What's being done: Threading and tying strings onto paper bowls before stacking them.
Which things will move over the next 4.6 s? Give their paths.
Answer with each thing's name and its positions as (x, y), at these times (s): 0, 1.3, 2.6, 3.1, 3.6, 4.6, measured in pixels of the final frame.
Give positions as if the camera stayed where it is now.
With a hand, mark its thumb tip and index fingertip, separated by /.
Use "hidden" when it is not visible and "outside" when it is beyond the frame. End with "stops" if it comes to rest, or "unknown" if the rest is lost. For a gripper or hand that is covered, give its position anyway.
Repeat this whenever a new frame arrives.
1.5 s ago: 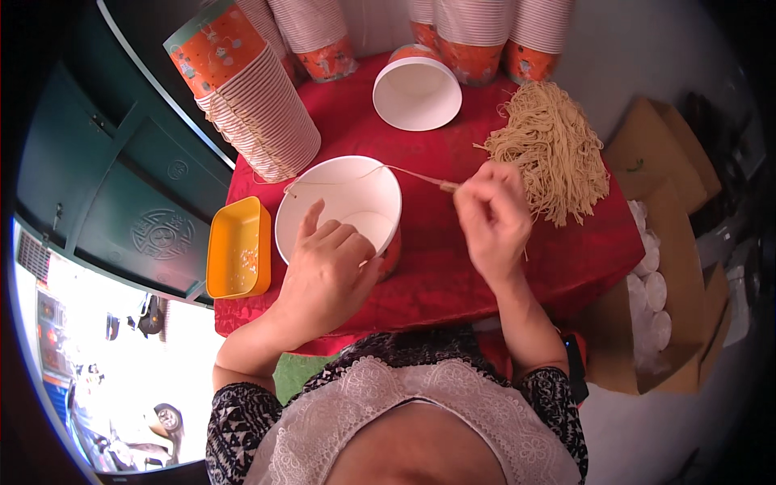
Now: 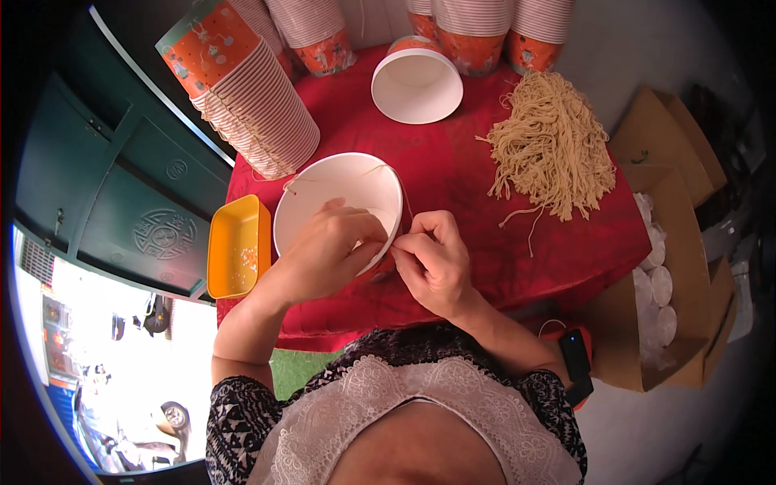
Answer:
left hand: (374, 245)/(381, 238) (391, 241)/(391, 239) (387, 232)/(386, 229) (391, 230)/(390, 230) (391, 242)/(387, 233) (395, 238)/(386, 225)
right hand: (393, 249)/(400, 244) (434, 223)/(421, 206) (401, 233)/(403, 228) (397, 240)/(404, 240) (408, 224)/(406, 215) (404, 233)/(405, 225)

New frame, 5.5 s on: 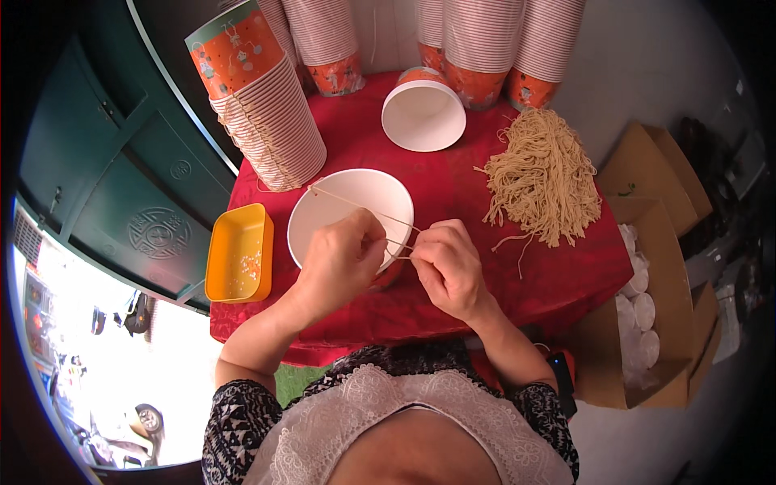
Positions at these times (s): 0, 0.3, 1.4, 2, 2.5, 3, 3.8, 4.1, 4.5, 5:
orange paper bowl with white interior: (350, 223) (352, 224) (352, 224) (352, 225) (358, 225) (364, 224) (204, 185) (127, 138) (163, 45) (214, 17)
tan string: (405, 224) (405, 225) (403, 225) (406, 227) (417, 219) (413, 217) (264, 215) (159, 208) (198, 99) (211, 82)
left hand: (377, 242)/(373, 238) (383, 261)/(380, 255) (382, 256)/(381, 247) (385, 263)/(384, 262) (371, 267)/(370, 274) (351, 259)/(350, 238) (188, 269)/(179, 269) (99, 187)/(95, 184) (124, 46)/(122, 43) outside
right hand: (414, 255)/(418, 254) (408, 250)/(414, 246) (398, 260)/(401, 260) (403, 258)/(407, 251) (424, 252)/(430, 252) (411, 258)/(407, 243) (393, 263)/(391, 232) (438, 266)/(434, 253) (446, 270)/(440, 263) (443, 273)/(438, 268)

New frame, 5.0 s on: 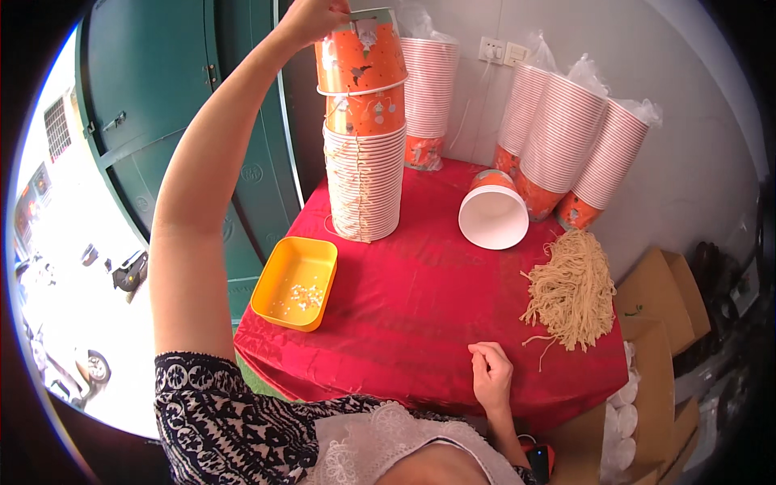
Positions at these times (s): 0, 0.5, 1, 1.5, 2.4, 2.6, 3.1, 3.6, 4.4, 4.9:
orange paper bowl with white interior: (360, 53) (368, 77) (368, 85) (367, 90) stops
orange paper bowl with white interior: (493, 217) (493, 217) (493, 217) (493, 217) (493, 217) (493, 217) (494, 219) (502, 235) (454, 305) (452, 304)
tan string: (332, 112) (351, 123) hidden hidden hidden hidden hidden hidden hidden hidden
left hand: (341, 19)/(339, 16) (358, 39)/(358, 35) (361, 50)/(361, 46) (361, 55)/(360, 52) (450, 213)/(443, 208) (448, 221)/(441, 214) (457, 219)/(451, 219) (461, 236)/(459, 210) (398, 303)/(402, 263) (356, 300)/(363, 277)
right hand: (477, 354)/(473, 349) (478, 354)/(473, 350) (479, 354)/(474, 350) (480, 356)/(474, 352) (516, 281)/(520, 275) (517, 255)/(523, 246) (522, 227)/(528, 225) (531, 253)/(529, 250) (479, 364)/(489, 341) (542, 359)/(544, 354)

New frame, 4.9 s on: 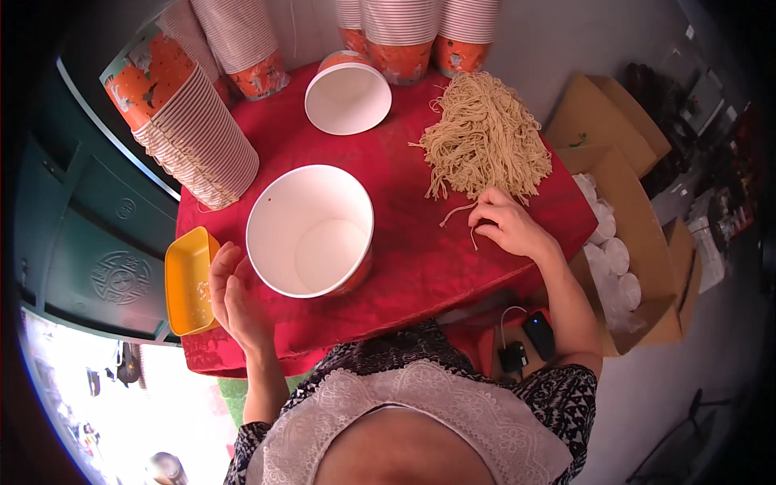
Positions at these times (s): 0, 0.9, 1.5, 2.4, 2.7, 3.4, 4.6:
tan string: (473, 233) (431, 234) (428, 267) (438, 249) (437, 248) (434, 244) (438, 209)
left hand: (231, 278)/(230, 250) (358, 326)/(348, 300) (350, 323)/(346, 329) (294, 289)/(293, 297) (295, 279)/(291, 259) (345, 264)/(338, 263) (364, 253)/(361, 255)
right hand: (479, 231)/(478, 225) (390, 293)/(402, 290) (367, 320)/(375, 318) (375, 273)/(385, 278) (370, 272)/(379, 275) (367, 269)/(372, 268) (389, 254)/(379, 258)

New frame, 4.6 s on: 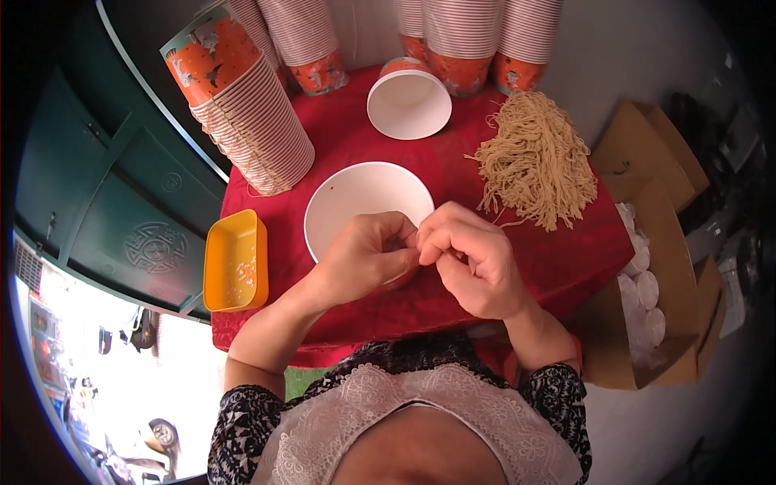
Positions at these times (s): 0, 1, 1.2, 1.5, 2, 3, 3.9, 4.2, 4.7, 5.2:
tan string: (497, 219) (423, 231) (419, 239) (422, 240) (421, 232) (424, 223) (425, 235) (429, 240) (431, 244) (420, 249)
left hand: (417, 254)/(414, 256) (411, 251)/(405, 250) (412, 247)/(404, 246) (412, 253)/(403, 250) (411, 255)/(400, 251) (410, 255)/(402, 246) (393, 230)/(387, 232) (393, 229)/(390, 231) (396, 232)/(391, 228) (392, 255)/(396, 250)
right hand: (443, 257)/(435, 260) (427, 248)/(431, 241) (427, 257)/(429, 250) (427, 252)/(428, 246) (427, 241)/(427, 237) (421, 244)/(426, 239) (433, 262)/(433, 254) (423, 264)/(429, 257) (427, 259)/(429, 258) (424, 250)/(426, 249)

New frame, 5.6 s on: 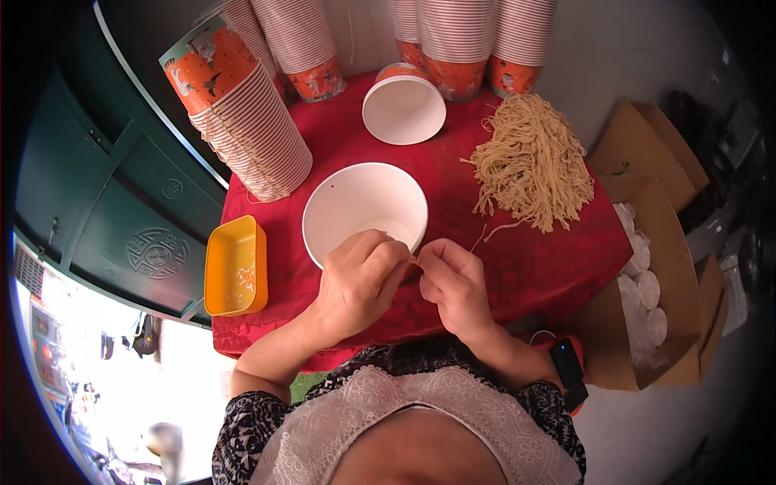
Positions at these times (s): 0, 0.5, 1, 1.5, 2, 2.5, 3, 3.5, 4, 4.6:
orange paper bowl with white interior: (365, 221) (366, 220) (365, 221) (368, 222) (368, 221) (368, 222) (354, 234) (346, 246) (335, 221) (352, 226)
tan string: (416, 258) (420, 262) (418, 266) (431, 264) (430, 269) (423, 264) (480, 237) (440, 192) (427, 229) (405, 203)
left hand: (407, 262)/(399, 258) (411, 270)/(402, 259) (407, 268)/(405, 261) (392, 260)/(390, 258) (390, 255)/(386, 254) (385, 250)/(381, 249) (287, 226)/(313, 196) (306, 299)/(307, 294) (365, 266)/(363, 258) (438, 297)/(429, 275)
right hand: (424, 256)/(419, 265) (423, 254)/(409, 263) (427, 266)/(409, 264) (444, 265)/(448, 266) (478, 254)/(465, 269) (452, 254)/(451, 267) (408, 253)/(415, 253) (463, 200)/(455, 165) (536, 236)/(507, 222) (479, 279)/(448, 224)

